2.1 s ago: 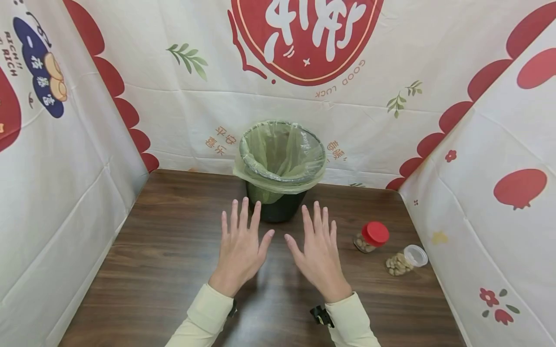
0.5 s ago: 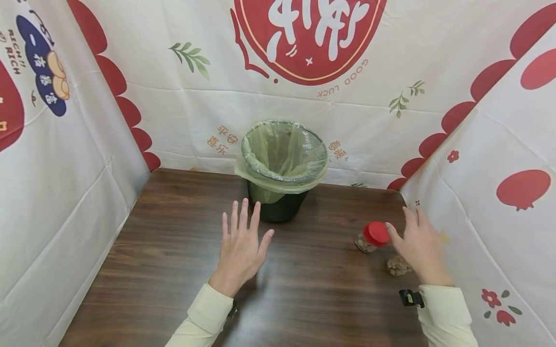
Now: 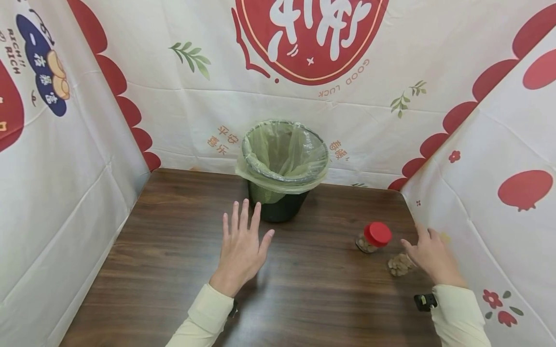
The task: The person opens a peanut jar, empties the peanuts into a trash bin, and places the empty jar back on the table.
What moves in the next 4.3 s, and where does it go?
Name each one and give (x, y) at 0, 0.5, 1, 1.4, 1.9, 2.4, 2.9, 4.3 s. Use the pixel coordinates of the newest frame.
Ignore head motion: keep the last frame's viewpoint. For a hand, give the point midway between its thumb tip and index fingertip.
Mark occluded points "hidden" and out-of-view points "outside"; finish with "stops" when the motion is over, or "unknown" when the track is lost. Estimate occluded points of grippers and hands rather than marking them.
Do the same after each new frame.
clear plastic peanut jar: (400, 264) (401, 264) (404, 262) (418, 233) (395, 215) (352, 223) (318, 229) (284, 239)
translucent jar lid: hidden (413, 253) (418, 252) (435, 228) (415, 213) (368, 220) (334, 227) (299, 236)
right hand: (420, 234) (422, 247) (426, 247) (441, 223) (421, 207) (374, 216) (338, 224) (300, 232)

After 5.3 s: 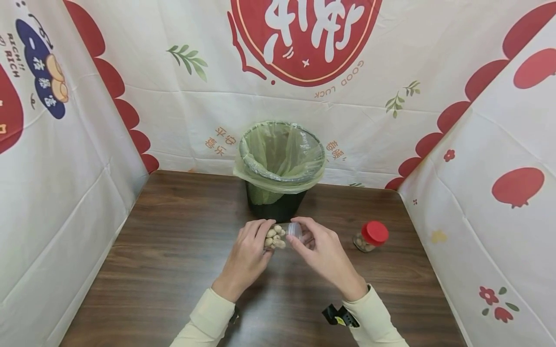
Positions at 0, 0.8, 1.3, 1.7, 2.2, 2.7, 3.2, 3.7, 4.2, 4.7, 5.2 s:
right hand: (297, 230) (295, 230) (296, 231) (295, 236) (296, 231) (296, 235) (294, 238) (295, 242) (293, 238) (295, 236) (296, 241)

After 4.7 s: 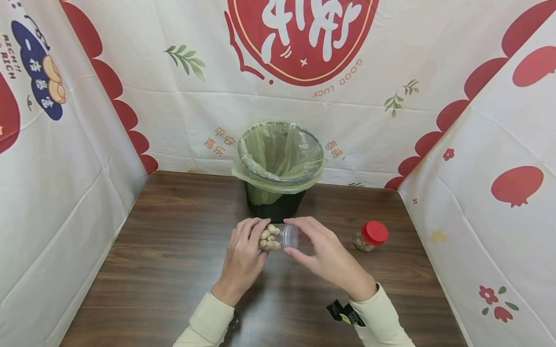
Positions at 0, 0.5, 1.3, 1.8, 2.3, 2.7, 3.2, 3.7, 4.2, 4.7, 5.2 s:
clear plastic peanut jar: (275, 237) (275, 239) (272, 238) (268, 230) (266, 229) (261, 226) (261, 226) (258, 225) (250, 216) (235, 198) (227, 174)
translucent jar lid: (290, 236) (293, 239) (303, 234) (339, 216) (396, 206) (409, 225) (395, 253) (391, 263) stops
left hand: (277, 231) (280, 237) (277, 239) (274, 233) (272, 231) (269, 229) (270, 229) (267, 228) (262, 219) (246, 202) (238, 178)
right hand: (293, 236) (295, 241) (306, 235) (343, 216) (400, 205) (414, 223) (406, 251) (401, 262) (410, 237) (395, 196) (367, 162)

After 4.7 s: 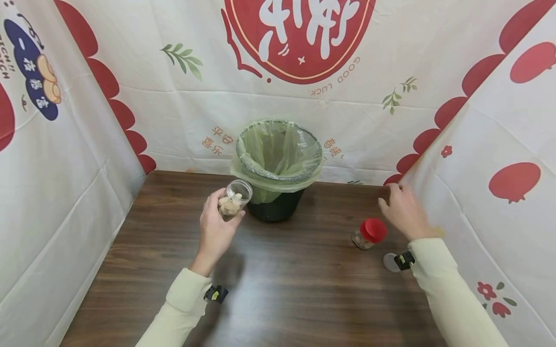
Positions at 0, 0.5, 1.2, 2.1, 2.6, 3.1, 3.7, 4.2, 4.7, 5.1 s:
clear plastic peanut jar: (234, 198) (226, 173) (234, 131) (238, 96) (245, 91) (250, 103) (253, 111) (256, 110) (256, 105) (258, 95)
left hand: (244, 202) (236, 177) (243, 135) (236, 101) (241, 91) (246, 98) (252, 100) (260, 96) (259, 89) (258, 79)
right hand: (394, 194) (366, 160) (334, 136) (317, 139) stops

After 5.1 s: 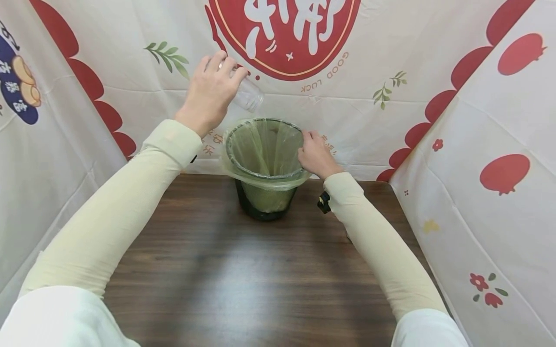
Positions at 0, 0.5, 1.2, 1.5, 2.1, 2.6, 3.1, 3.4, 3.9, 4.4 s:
clear plastic peanut jar: (245, 93) (248, 116) (250, 107) (252, 124) (250, 130) (246, 120) (240, 106) (236, 100) (215, 100) (188, 142)
left hand: (245, 77) (246, 103) (249, 96) (250, 109) (249, 121) (244, 108) (235, 94) (229, 95) (220, 104) (202, 142)
right hand: (311, 138) (311, 138) (311, 138) (310, 138) (311, 139) (312, 134) (320, 134) (321, 137) (323, 146) (325, 168)

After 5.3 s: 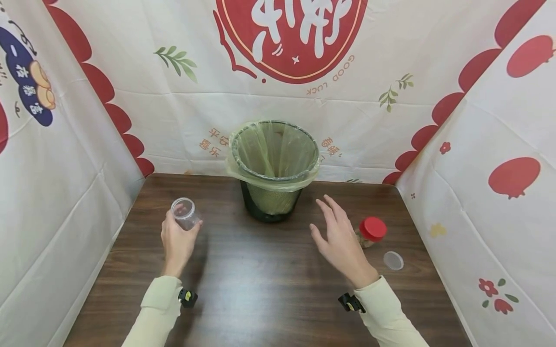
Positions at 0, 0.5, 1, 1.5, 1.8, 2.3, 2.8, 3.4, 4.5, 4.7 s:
clear plastic peanut jar: (184, 214) (187, 230) (184, 233) stops
peanut jar with red lid: (370, 232) (370, 232) (370, 232) (370, 232) (370, 232) (370, 232) (358, 230) (358, 229) (326, 202) (319, 208)
left hand: (200, 215) (198, 231) (196, 236) (189, 225) (190, 216) (202, 209) (210, 208) (221, 212) (232, 210) (238, 211)
right hand: (324, 213) (317, 231) (319, 235) (334, 233) (349, 227) (380, 219) (377, 222) (375, 222) (345, 203) (335, 204)

